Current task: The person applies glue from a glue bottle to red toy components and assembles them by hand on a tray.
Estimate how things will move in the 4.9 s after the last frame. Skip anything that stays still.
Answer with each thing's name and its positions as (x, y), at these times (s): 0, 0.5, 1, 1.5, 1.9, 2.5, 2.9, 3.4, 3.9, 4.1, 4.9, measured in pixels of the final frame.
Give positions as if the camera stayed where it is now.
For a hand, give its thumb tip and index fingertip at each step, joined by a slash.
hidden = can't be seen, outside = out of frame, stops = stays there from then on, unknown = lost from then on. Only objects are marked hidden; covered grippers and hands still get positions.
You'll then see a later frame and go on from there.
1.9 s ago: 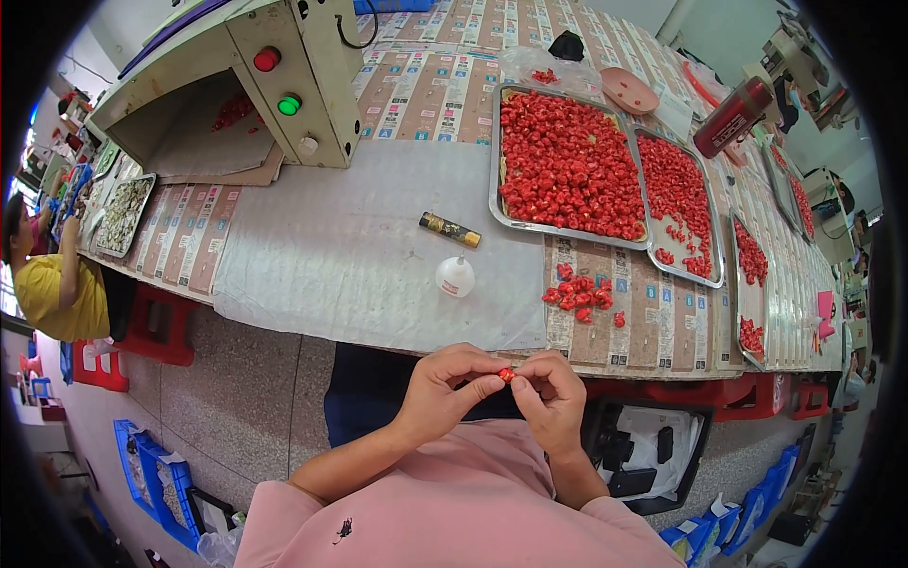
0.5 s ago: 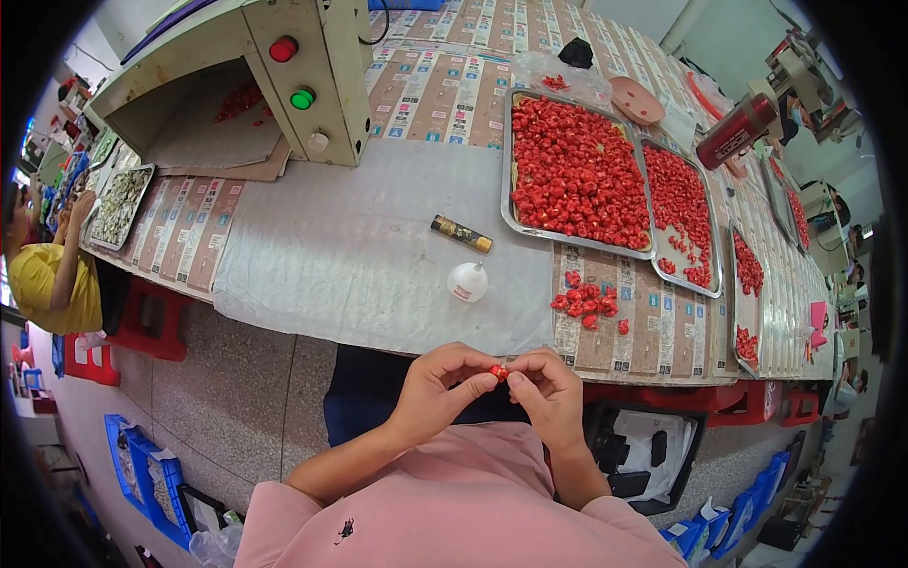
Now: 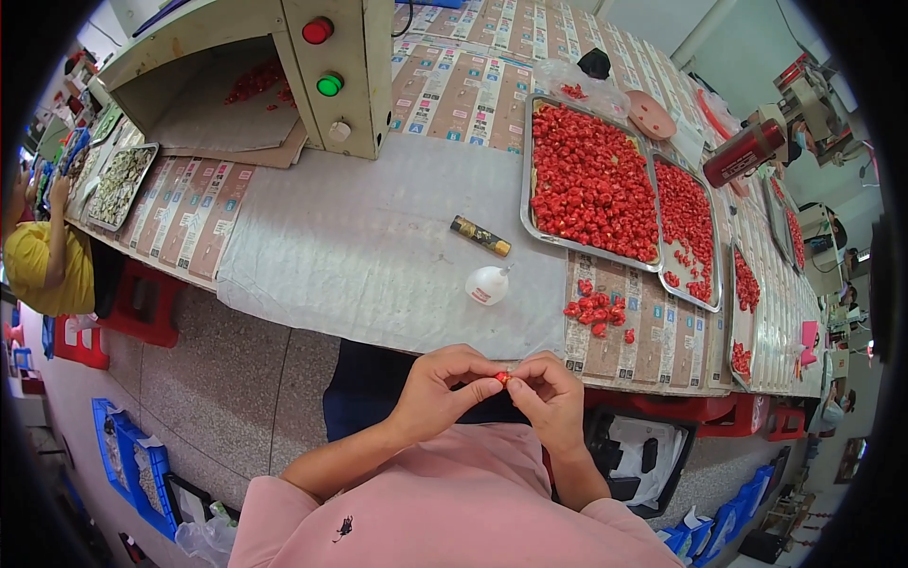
white glue bottle: (487, 285) (487, 285) (487, 285) (487, 285) (487, 285) (487, 285) (489, 276) (491, 283) (489, 284) (482, 291) (492, 352)
assembled red toy piece: (502, 378) (503, 379) (510, 375) (565, 317) (573, 310) hidden hidden hidden hidden hidden hidden
red toy body piece: hidden hidden hidden hidden hidden hidden hidden hidden (291, 125) (314, 209) (395, 315)
left hand: (497, 386)/(503, 373) (498, 389)/(504, 377) (503, 384)/(512, 369) (480, 376)/(488, 350) (420, 357)/(427, 336) (261, 134)/(258, 116) (268, 103)/(263, 85) (288, 97)/(296, 85) (286, 136)/(290, 120) (312, 219)/(313, 199) (393, 327)/(400, 299)
right hand: (511, 384)/(514, 379) (511, 385)/(515, 379) (517, 382)/(520, 372) (567, 330)/(573, 323) (584, 324)/(590, 313) (491, 315)/(517, 277) (481, 295)/(509, 259) (481, 299)/(500, 269) (479, 300)/(500, 277) (477, 311)/(492, 287) (482, 371)/(490, 346)

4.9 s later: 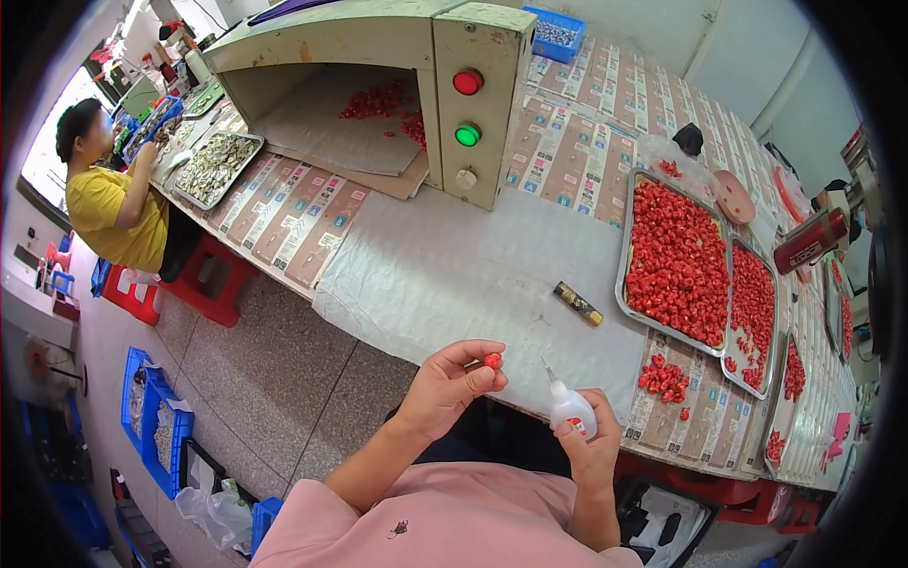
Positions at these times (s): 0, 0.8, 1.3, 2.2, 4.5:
white glue bottle: (572, 410) (594, 429) stops
red toy body piece: (492, 362) (501, 374) (512, 377) (520, 389) (522, 390)
left hand: (490, 373)/(499, 348) (484, 369)/(506, 362) (493, 370)/(516, 364) (507, 382)/(527, 377) (511, 391)/(522, 377)
right hand: (557, 425)/(567, 403) (565, 440)/(597, 415) stops

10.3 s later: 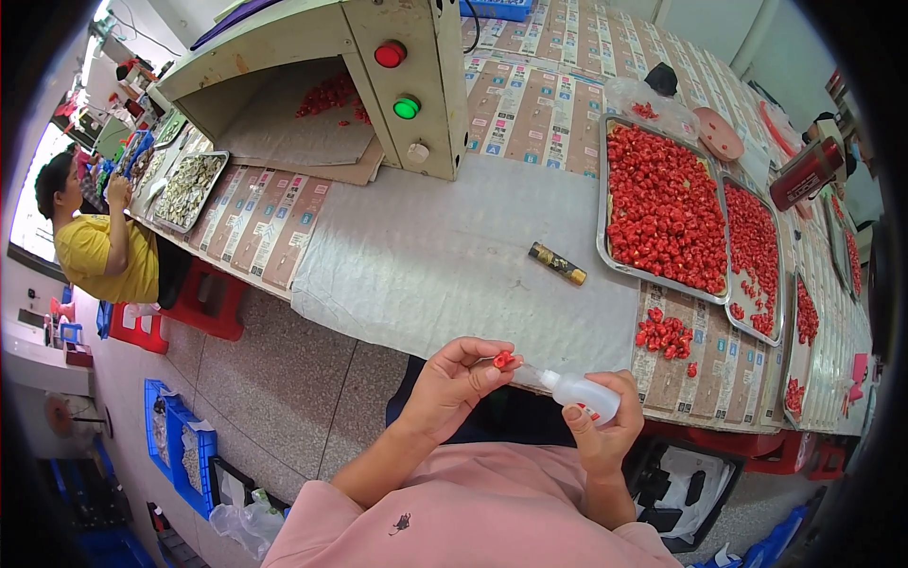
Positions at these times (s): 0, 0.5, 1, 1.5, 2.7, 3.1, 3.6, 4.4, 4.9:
white glue bottle: (585, 396) (578, 360) (596, 322) (583, 326) stops
red toy body piece: (504, 361) (490, 358) (447, 348) (387, 334) (366, 370) (420, 386) (465, 384) (495, 390) (498, 393)
small red toy part: hidden hidden hidden hidden (382, 322) (453, 376) (501, 379) (502, 390) (503, 393)
left hand: (496, 371)/(496, 350) (477, 360)/(486, 346) (431, 349)/(446, 337) (372, 337)/(384, 325) (354, 377)/(361, 359) (407, 389)/(414, 372) (453, 389)/(461, 373) (488, 400)/(493, 378) (490, 406)/(496, 385)
right hand: (561, 408)/(591, 381) (560, 366)/(584, 350) (585, 332)/(605, 302) (383, 222)/(370, 209) (386, 322)/(383, 313) (465, 380)/(451, 364) (513, 378)/(502, 368) (512, 395)/(514, 383) (514, 396)/(515, 386)

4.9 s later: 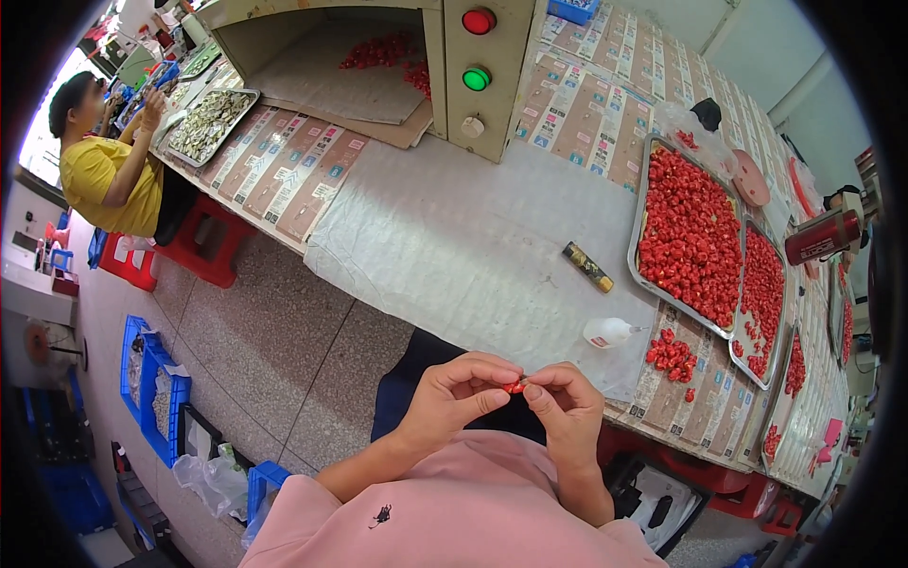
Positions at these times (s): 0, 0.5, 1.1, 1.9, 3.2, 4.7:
left hand: (504, 398)/(514, 378) (505, 397)/(512, 380) (511, 400)/(518, 385) (515, 401)/(521, 387) (515, 402)/(522, 387) (514, 411)/(520, 397)
right hand: (529, 391)/(532, 381) (524, 393)/(530, 383) (529, 397)/(533, 391) (529, 397)/(535, 395) (530, 403)/(536, 396) (531, 408)/(533, 405)

